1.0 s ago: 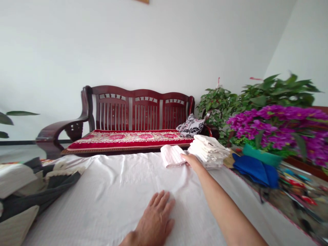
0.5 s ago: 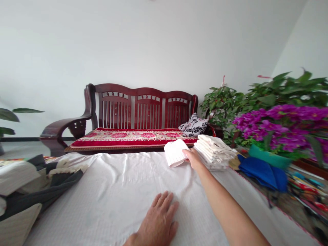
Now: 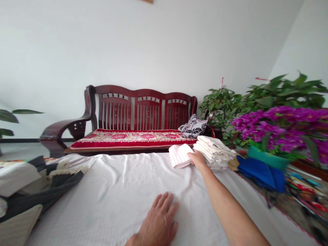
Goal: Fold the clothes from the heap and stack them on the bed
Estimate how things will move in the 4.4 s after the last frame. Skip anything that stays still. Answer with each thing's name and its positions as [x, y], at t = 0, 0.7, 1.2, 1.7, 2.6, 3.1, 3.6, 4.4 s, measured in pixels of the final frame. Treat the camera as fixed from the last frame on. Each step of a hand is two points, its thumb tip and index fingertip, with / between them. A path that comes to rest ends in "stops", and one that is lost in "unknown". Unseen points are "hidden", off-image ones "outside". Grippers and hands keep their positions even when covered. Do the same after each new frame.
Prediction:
left hand: [177, 224]/[180, 206] [176, 225]/[180, 206] [173, 220]/[176, 202] outside/[126, 231] unknown
right hand: [188, 155]/[188, 154] [181, 157]/[183, 151] [177, 166]/[176, 158] unknown

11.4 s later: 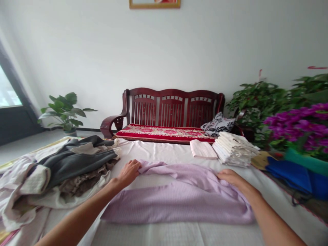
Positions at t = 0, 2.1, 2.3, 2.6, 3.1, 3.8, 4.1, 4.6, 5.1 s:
lilac ribbed pants: [190, 193] [191, 200] [191, 200] [190, 196] [191, 189] [190, 190] [192, 192] stops
left hand: [136, 172]/[141, 169] [111, 219]/[113, 213] [122, 186]/[121, 189] [131, 163]/[130, 161] [136, 151]/[134, 151] [162, 169]/[163, 173] [182, 186]/[185, 186] [186, 179]/[183, 172] [182, 176]/[184, 176]

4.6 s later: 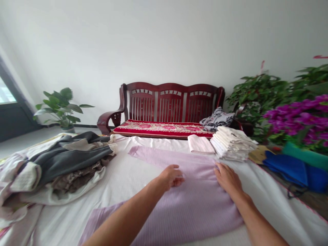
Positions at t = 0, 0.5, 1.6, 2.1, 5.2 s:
lilac ribbed pants: [189, 188] [189, 188] [186, 187] [185, 184] [175, 159]
left hand: [182, 174]/[179, 167] [178, 171]/[180, 171] [183, 174]/[181, 173] [159, 156]/[160, 156] [134, 137]/[133, 139]
right hand: [217, 168]/[215, 163] [217, 168]/[214, 164] [217, 169]/[215, 164] [211, 167]/[210, 160] [219, 156]/[220, 156]

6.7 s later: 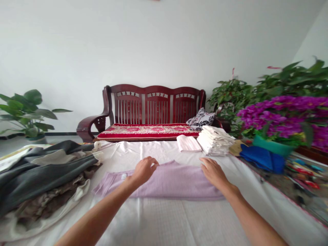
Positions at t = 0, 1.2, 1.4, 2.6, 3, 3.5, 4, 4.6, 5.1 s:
lilac ribbed pants: [169, 181] [178, 182] [162, 187] stops
left hand: [155, 164]/[158, 166] [171, 163]/[175, 159] [177, 176]/[181, 169] [127, 175]/[129, 166] [125, 174]/[125, 166] [123, 175]/[125, 166] [120, 174]/[123, 166] [161, 175]/[168, 170] [179, 188]/[179, 174]
right hand: [203, 164]/[199, 160] [201, 170]/[202, 163] [197, 171]/[197, 161] [197, 177]/[195, 167] [168, 176]/[169, 164] [196, 183]/[196, 171] [207, 182]/[204, 171] [203, 179]/[200, 169] [201, 183]/[197, 172]

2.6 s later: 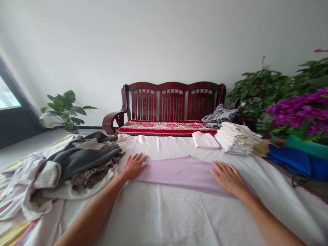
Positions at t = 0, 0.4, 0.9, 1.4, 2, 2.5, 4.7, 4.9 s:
lilac ribbed pants: [179, 173] [179, 173] [179, 173] [179, 173] [179, 173] [179, 173] [185, 177] [184, 177]
left hand: [146, 164]/[147, 156] [144, 163]/[144, 156] [143, 164]/[144, 157] [140, 163]/[142, 157] [178, 166]/[184, 163] [196, 181]/[195, 168] [133, 158]/[132, 158] [130, 157]/[130, 159]
right hand: [214, 173]/[212, 164] [185, 169]/[185, 158] [213, 178]/[213, 167] [226, 178]/[222, 168] [221, 175]/[218, 165] [218, 179]/[215, 168] unknown

